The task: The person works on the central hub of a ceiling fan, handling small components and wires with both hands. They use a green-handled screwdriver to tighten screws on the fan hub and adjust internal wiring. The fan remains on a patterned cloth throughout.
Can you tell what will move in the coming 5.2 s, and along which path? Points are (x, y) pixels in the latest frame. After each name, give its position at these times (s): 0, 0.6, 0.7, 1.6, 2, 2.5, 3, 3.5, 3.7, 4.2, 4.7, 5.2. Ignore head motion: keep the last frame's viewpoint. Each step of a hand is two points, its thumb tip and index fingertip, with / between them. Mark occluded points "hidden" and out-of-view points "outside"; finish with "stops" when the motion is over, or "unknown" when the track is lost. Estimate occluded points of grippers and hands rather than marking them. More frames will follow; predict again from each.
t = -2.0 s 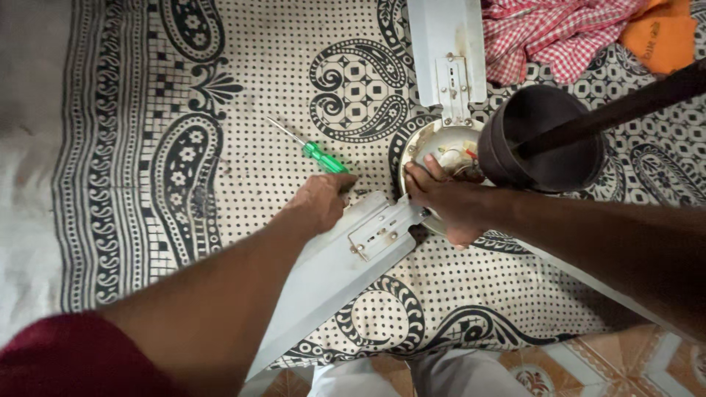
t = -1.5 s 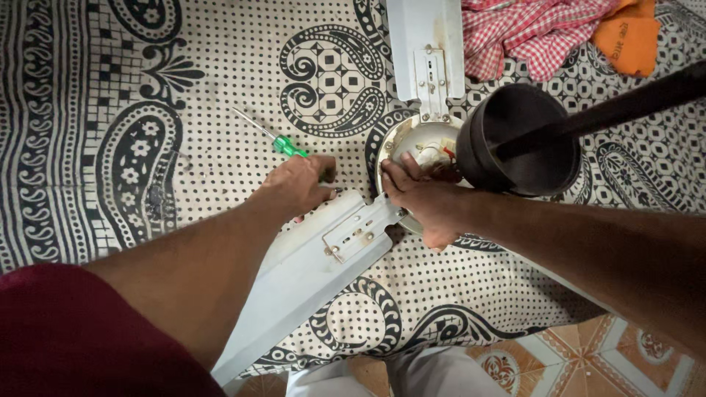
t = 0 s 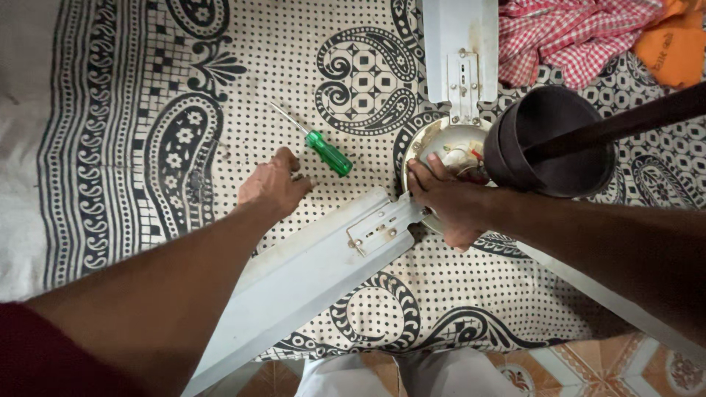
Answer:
small metal screw: hidden (286, 171) (273, 169) (340, 127) (336, 104) (357, 77) (382, 63) (425, 60) (446, 46) (447, 58) (432, 94) (420, 129)
left hand: (313, 182)/(291, 168) (287, 171)/(280, 170) (276, 169)/(268, 158) (338, 141)/(326, 118) (333, 110)/(326, 98) (350, 85)/(352, 83) (373, 75)/(372, 73) (416, 67)/(410, 72) (443, 61)/(436, 50) (444, 64)/(438, 60) (412, 102)/(381, 41) (399, 135)/(360, 81)
right hand: (455, 241)/(413, 174) (460, 240)/(418, 172) (453, 233)/(410, 170) (337, 151)/(317, 104) (343, 119)/(339, 107) (367, 86)/(360, 46) (392, 74)/(389, 57) (446, 63)/(426, 75) (475, 66)/(443, 62) (461, 93)/(458, 68) (444, 132)/(421, 86) (444, 159)/(438, 117)

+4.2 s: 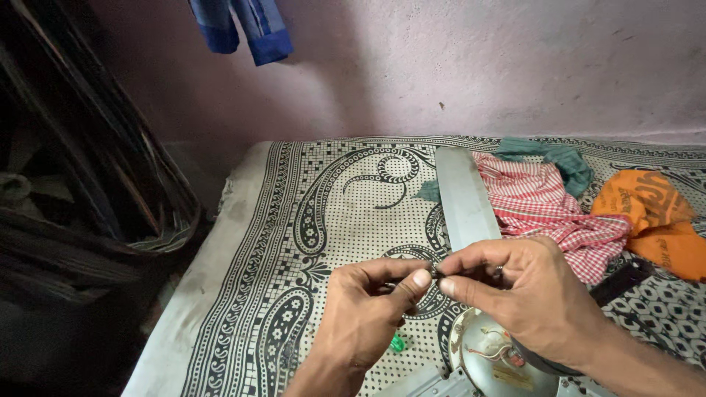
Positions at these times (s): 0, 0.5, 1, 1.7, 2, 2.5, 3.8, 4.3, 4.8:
small metal screw: (435, 272) (427, 288) (425, 305) (430, 291) (425, 296) (419, 301) (416, 284) (414, 268) (421, 251)
left hand: (427, 276)/(431, 273) (418, 292)/(405, 265) (413, 307)/(399, 281) (415, 296)/(397, 272) (408, 297)/(394, 277) (405, 301)/(396, 295) (403, 286)/(394, 271) (404, 272)/(392, 249) (413, 252)/(420, 260)
right hand: (446, 288)/(446, 276) (431, 305)/(421, 285) (433, 318)/(428, 298) (436, 306)/(434, 284) (437, 313)/(428, 290) (430, 318)/(422, 288) (423, 297)/(411, 279) (429, 275)/(413, 260) (436, 259)/(424, 249)

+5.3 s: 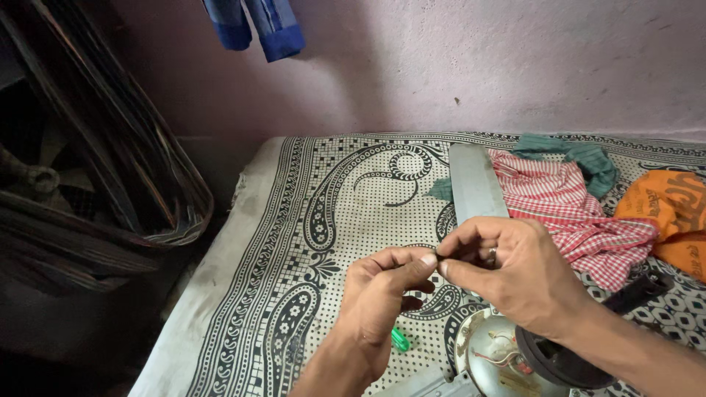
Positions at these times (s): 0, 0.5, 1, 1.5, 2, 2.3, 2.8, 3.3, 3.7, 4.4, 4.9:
small metal screw: (438, 260) (443, 268) (443, 271) (449, 277) (451, 296) (452, 303) (449, 300) (467, 318) (461, 340) (460, 328) (466, 358)
left hand: (430, 261)/(433, 263) (436, 265)/(438, 274) (433, 262)/(424, 270) (438, 270)/(435, 277) (442, 291)/(448, 304) (447, 305)/(452, 308) (449, 306)/(441, 298) (459, 330)/(451, 320) (459, 346)/(448, 333) (448, 339)/(448, 321) (405, 361)/(391, 332)
right hand: (441, 267)/(440, 255) (447, 283)/(451, 269) (447, 290)/(446, 268) (447, 293)/(449, 268) (463, 316)/(457, 297) (466, 316)/(461, 299) (455, 296)/(456, 299) (472, 313)/(469, 317) (461, 353)/(457, 341) (468, 334)/(464, 323) (471, 365)/(470, 355)

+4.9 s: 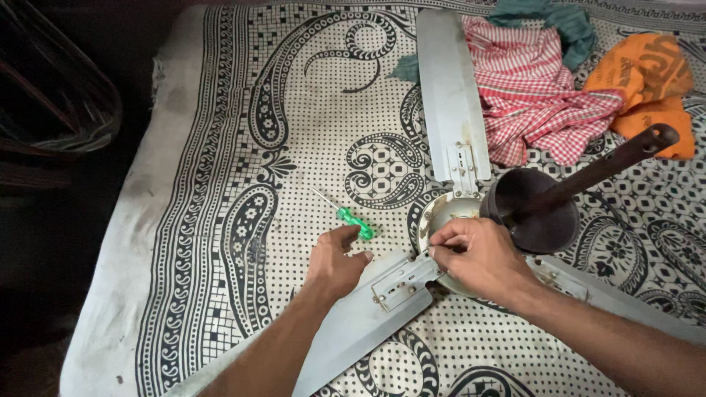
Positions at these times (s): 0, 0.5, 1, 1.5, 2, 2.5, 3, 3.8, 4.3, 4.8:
grey fan blade: (325, 342) (316, 333) (316, 322) (314, 319) (319, 315) (314, 310) (314, 304) (312, 305) (296, 308) (292, 316)
small metal screw: (429, 247) (427, 256) (432, 253) (438, 256) (437, 255) (436, 257) (437, 256) (439, 255) (422, 265) hidden
left hand: (369, 254)/(355, 229) (356, 280)/(341, 259) (350, 287)/(343, 270) (345, 286)/(339, 284) (342, 284)/(343, 280) (345, 282)/(338, 287) (341, 277)/(337, 281) (356, 284)/(349, 254) (396, 267)/(390, 256) (396, 286)/(364, 243)
right hand: (434, 254)/(434, 244) (436, 263)/(431, 255) (434, 261)/(436, 257) (442, 263)/(439, 257) (440, 263)/(439, 257) (445, 270)/(443, 259) (441, 264)/(443, 259) (441, 263)/(443, 262) (426, 270)/(425, 263) (436, 293)/(436, 233)

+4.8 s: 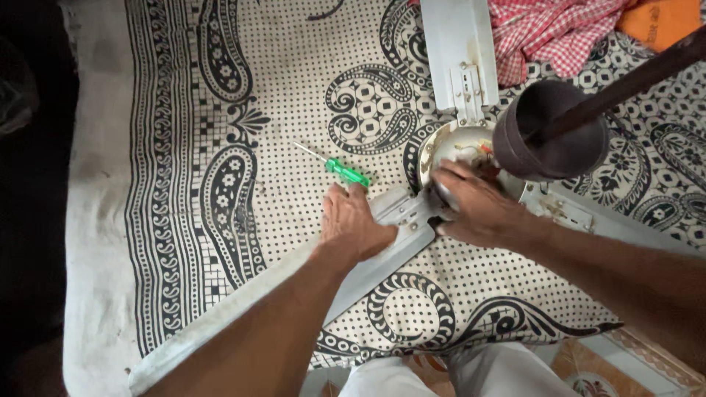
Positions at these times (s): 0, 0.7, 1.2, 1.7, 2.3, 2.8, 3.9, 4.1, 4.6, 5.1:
grey fan blade: (289, 285) (280, 290) (279, 284) (281, 270) (280, 276) (282, 276) (291, 293) (300, 284) stops
left hand: (394, 228)/(353, 188) (377, 289)/(352, 203) (374, 296)/(355, 201) (369, 289)/(355, 196) (377, 291)/(351, 207) (376, 285)/(351, 205) (362, 237)/(369, 218) (389, 216)/(392, 217) (426, 193)/(426, 205) (391, 202)/(379, 201)
right hand: (438, 229)/(432, 166) (469, 241)/(434, 173) (482, 230)/(432, 178) (476, 239)/(433, 179) (472, 239)/(427, 182) (471, 237)/(429, 179) (487, 230)/(443, 176) (441, 229)/(443, 208) (431, 216)/(429, 210) (427, 205)/(428, 193)

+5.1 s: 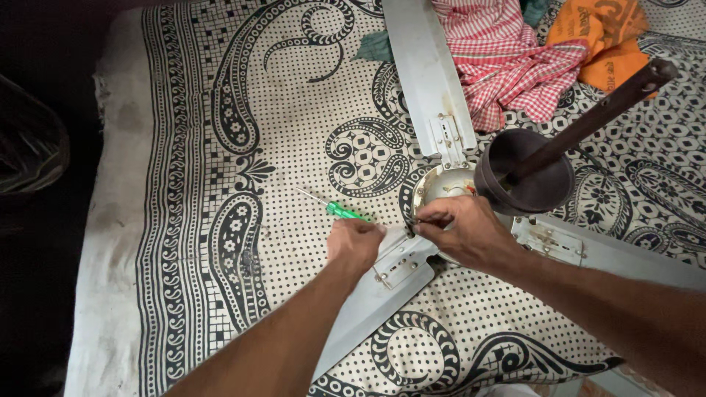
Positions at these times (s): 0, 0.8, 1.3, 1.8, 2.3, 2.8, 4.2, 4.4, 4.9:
grey fan blade: (340, 309) (321, 325) (318, 322) stops
left hand: (385, 231)/(375, 231) (342, 261)/(331, 262) (340, 261)/(332, 259) (340, 262)/(334, 262) (340, 262)/(333, 260) (339, 265)/(333, 264) (342, 264)/(336, 267) stops
right hand: (417, 229)/(418, 220) (429, 242)/(431, 233) (427, 234)/(429, 227) (424, 231)/(423, 224) (422, 232)/(425, 233) (415, 236)/(434, 230) (439, 247)/(435, 235) (447, 244)/(448, 236) (413, 232)/(433, 246)

